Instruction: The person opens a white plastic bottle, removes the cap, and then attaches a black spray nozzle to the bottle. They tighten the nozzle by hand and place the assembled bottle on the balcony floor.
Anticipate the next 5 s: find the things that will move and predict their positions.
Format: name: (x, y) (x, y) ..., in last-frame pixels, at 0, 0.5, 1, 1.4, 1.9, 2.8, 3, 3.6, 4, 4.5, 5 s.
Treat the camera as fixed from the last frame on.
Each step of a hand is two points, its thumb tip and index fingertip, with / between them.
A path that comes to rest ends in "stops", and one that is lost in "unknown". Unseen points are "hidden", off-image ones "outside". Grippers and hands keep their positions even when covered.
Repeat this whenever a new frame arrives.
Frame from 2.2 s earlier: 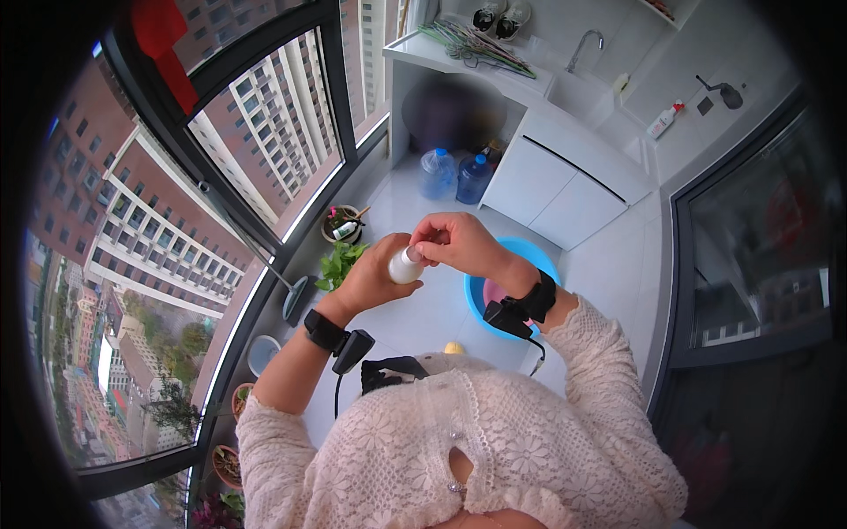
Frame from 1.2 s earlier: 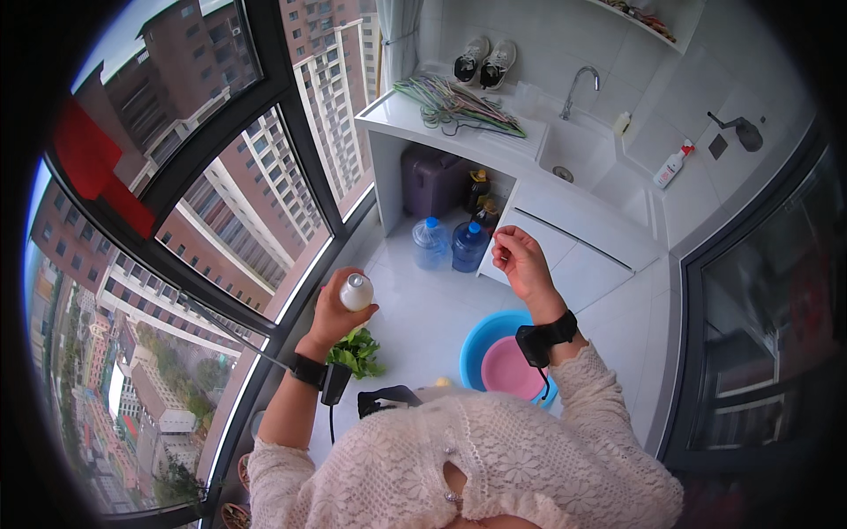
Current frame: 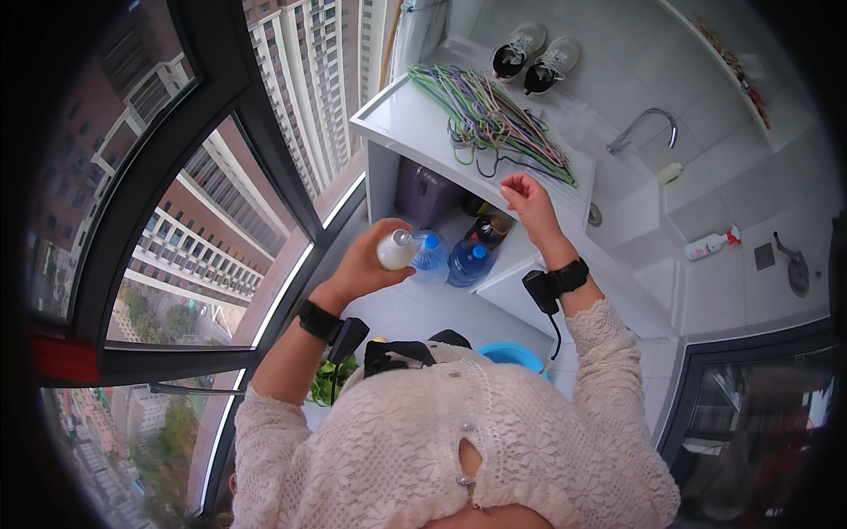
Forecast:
white plastic bottle: (396, 250) (411, 186) (454, 163) (436, 156) (445, 148) (470, 145) (476, 145) (526, 164) (531, 179) (533, 183) (536, 190)
light blue wire hanger: hidden hidden hidden (465, 111) (501, 117) (548, 101) (552, 117) (525, 131) (532, 147) (533, 153) (529, 163)
left hand: (411, 272)/(408, 231) (428, 206)/(424, 167) (470, 180)/(463, 146) (451, 173)/(445, 140) (457, 166)/(455, 132) unknown
right hand: (502, 187)/(501, 185) (519, 162)/(518, 161) (503, 127)/(505, 123) (466, 125)/(479, 123) (511, 122)/(516, 125) (564, 103)/(564, 105) (570, 115)/(570, 119) (556, 156)/(558, 157) (555, 172)/(559, 176) (553, 185)/(559, 190) (553, 194)/(557, 198)

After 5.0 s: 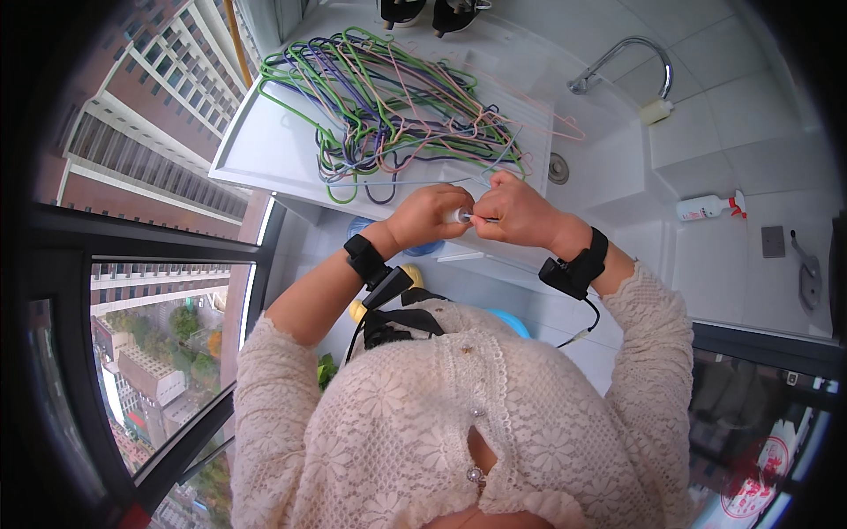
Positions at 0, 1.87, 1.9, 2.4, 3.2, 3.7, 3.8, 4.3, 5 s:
white plastic bottle: (455, 217) (451, 207) (451, 208) (442, 202) (445, 201) (458, 203) (461, 207) (463, 206) (426, 196)
light blue wire hanger: (437, 179) (431, 167) (432, 168) (431, 151) (434, 147) (450, 152) (451, 152) (456, 145) (487, 89)
left hand: (467, 223)/(469, 210) (463, 218)/(466, 199) (464, 218)/(467, 200) (458, 222)/(459, 199) (457, 231)/(457, 184) (461, 225)/(479, 186) (462, 231)/(483, 191) (468, 228)/(481, 188) (439, 222)/(441, 173)
right hand: (479, 226)/(487, 226) (474, 214)/(484, 215) (475, 215)/(485, 217) (481, 197)/(483, 192) (480, 195)/(478, 187) (497, 198)/(505, 200) (498, 200)/(505, 203) (499, 199)/(505, 199) (534, 77)/(537, 96)

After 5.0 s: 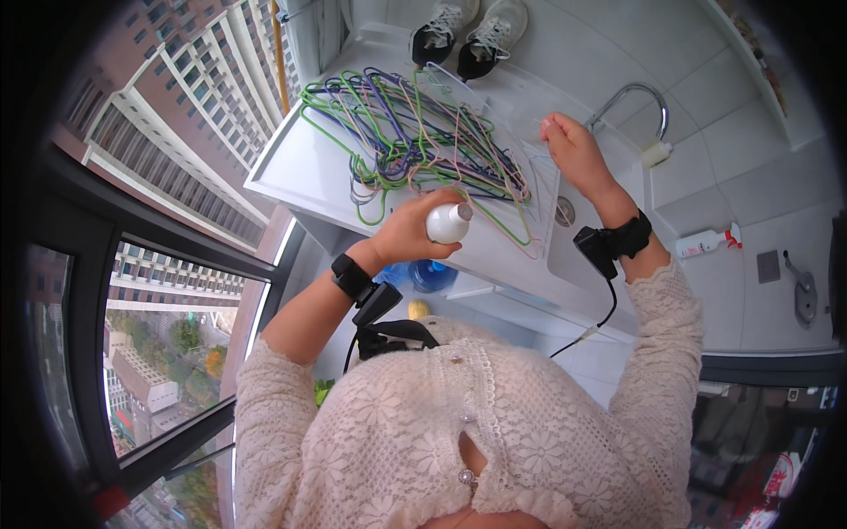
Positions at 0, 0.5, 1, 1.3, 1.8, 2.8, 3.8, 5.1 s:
white plastic bottle: (447, 222) (434, 221) (429, 219) (431, 218) (438, 219) (497, 231) (515, 219) (513, 220)
light blue wire hanger: (503, 132) (506, 140) (507, 146) (511, 145) (552, 142) (576, 125) (587, 128) (557, 132)
left hand: (456, 246)/(461, 202) (443, 246)/(448, 200) (441, 243)/(442, 197) (444, 241)/(445, 195) (449, 245)/(453, 197) (503, 257)/(513, 216) (522, 243)/(536, 202) (516, 245)/(527, 212)
right hand: (542, 123)/(544, 139) (535, 114)/(524, 129) (510, 141)/(512, 142) (523, 138)/(518, 142) (596, 119)/(580, 122) (619, 123)/(600, 120) (630, 128)/(612, 126) (591, 129)/(575, 128)

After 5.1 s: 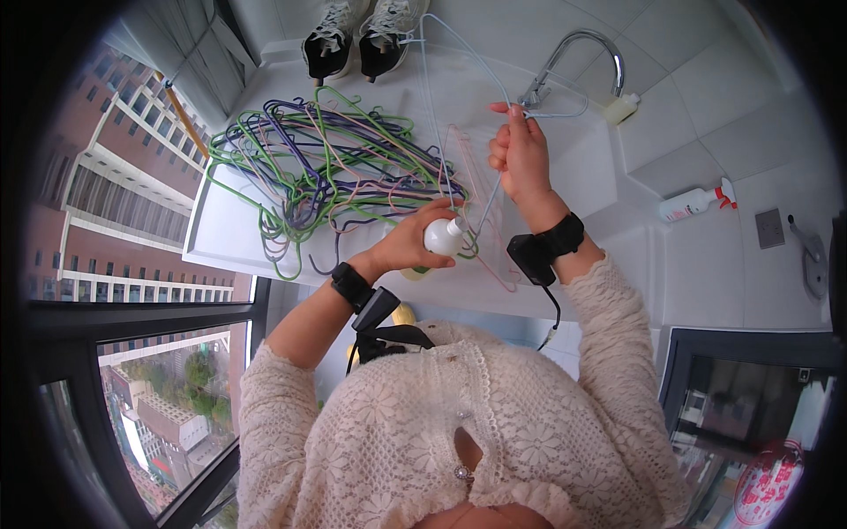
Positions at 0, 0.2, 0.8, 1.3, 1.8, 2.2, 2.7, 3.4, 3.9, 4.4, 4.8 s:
white plastic bottle: (442, 238) (424, 234) (308, 270) (247, 419) (272, 455) (271, 451) (244, 394) (322, 307) (401, 275) (423, 275) (427, 273)
light blue wire hanger: (472, 122) (477, 121) (406, 215) (278, 371) (285, 461) (275, 456) (290, 396) (396, 360) (436, 351) (453, 342) (448, 334)
left hand: (450, 267)/(458, 224) (436, 263)/(441, 218) (336, 294)/(315, 238) (277, 439)/(249, 392) (300, 472)/(273, 438) (293, 467)/(276, 434) (259, 396)/(246, 375) (337, 304)/(333, 289) (417, 282)/(420, 263) (435, 287)/(435, 266) (442, 284)/(442, 263)
right hand: (516, 106)/(495, 110) (517, 96)/(495, 94) (402, 168)/(397, 202) (272, 355)/(275, 340) (247, 454)/(273, 451) (252, 458)/(268, 448) (236, 378)/(258, 385) (377, 312)/(392, 325) (430, 285)/(436, 304) (435, 263)/(439, 274) (434, 262)/(444, 264)

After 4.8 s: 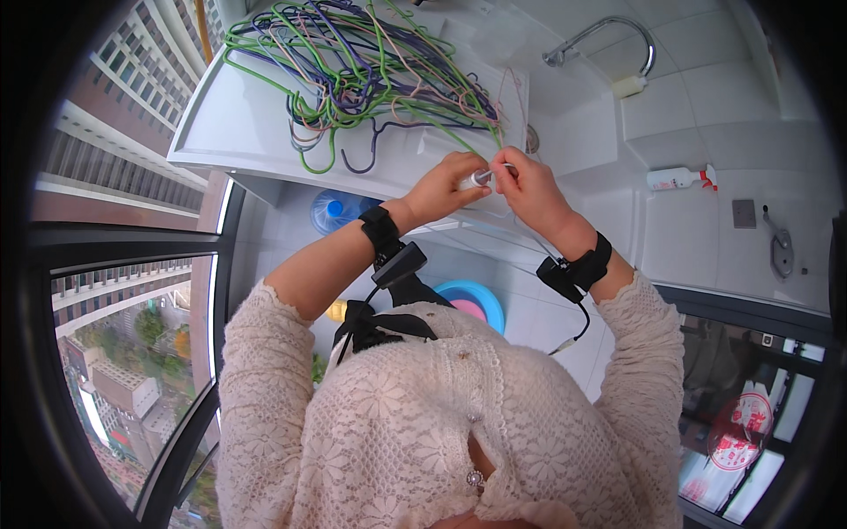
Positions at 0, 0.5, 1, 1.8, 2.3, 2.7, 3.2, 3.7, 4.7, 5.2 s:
white plastic bottle: (471, 181) (474, 174) (474, 178) (477, 172) stops
light blue wire hanger: (496, 241) (493, 236) (495, 234) (498, 229) (509, 220) (512, 224) (510, 227) (511, 231) (512, 214) (511, 218)
left hand: (487, 194)/(487, 174) (487, 180)/(488, 166) (490, 183)/(489, 166) (489, 175)/(487, 159) (490, 171)/(487, 157) (492, 168)/(488, 155) (494, 169)/(490, 155) (494, 170)/(491, 156) (494, 180)/(498, 162) (492, 177)/(492, 163)

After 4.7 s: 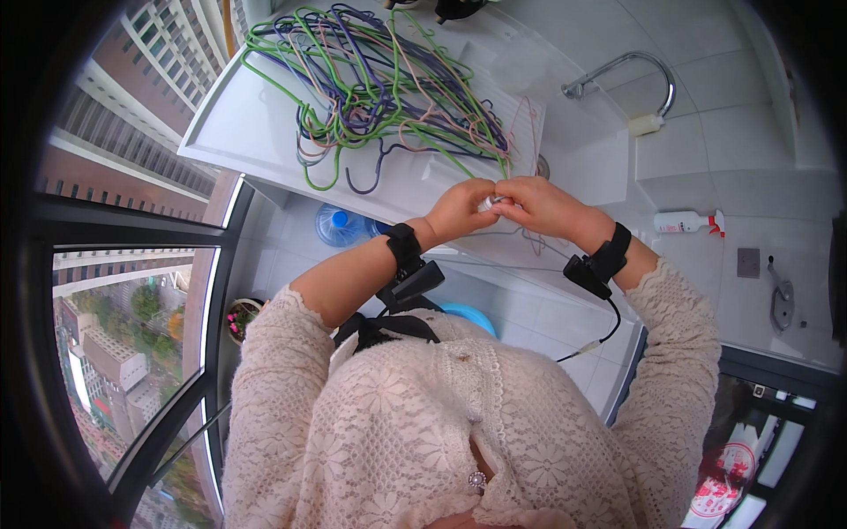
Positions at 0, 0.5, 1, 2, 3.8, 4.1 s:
white plastic bottle: (487, 205) (485, 202) (488, 204) (488, 202) (217, 276) (174, 344)
light blue wire hanger: (510, 251) (508, 255) (510, 258) (510, 261) (491, 152) (468, 153)
left hand: (496, 214)/(502, 196) (494, 211)/(496, 196) (499, 210)/(499, 198) (502, 216)/(501, 199) (255, 281)/(203, 243) (198, 340)/(149, 324)
right hand: (500, 210)/(507, 203) (499, 204)/(503, 202) (505, 197)/(505, 200) (503, 193)/(505, 197) (494, 123)/(500, 117) (438, 140)/(450, 124)

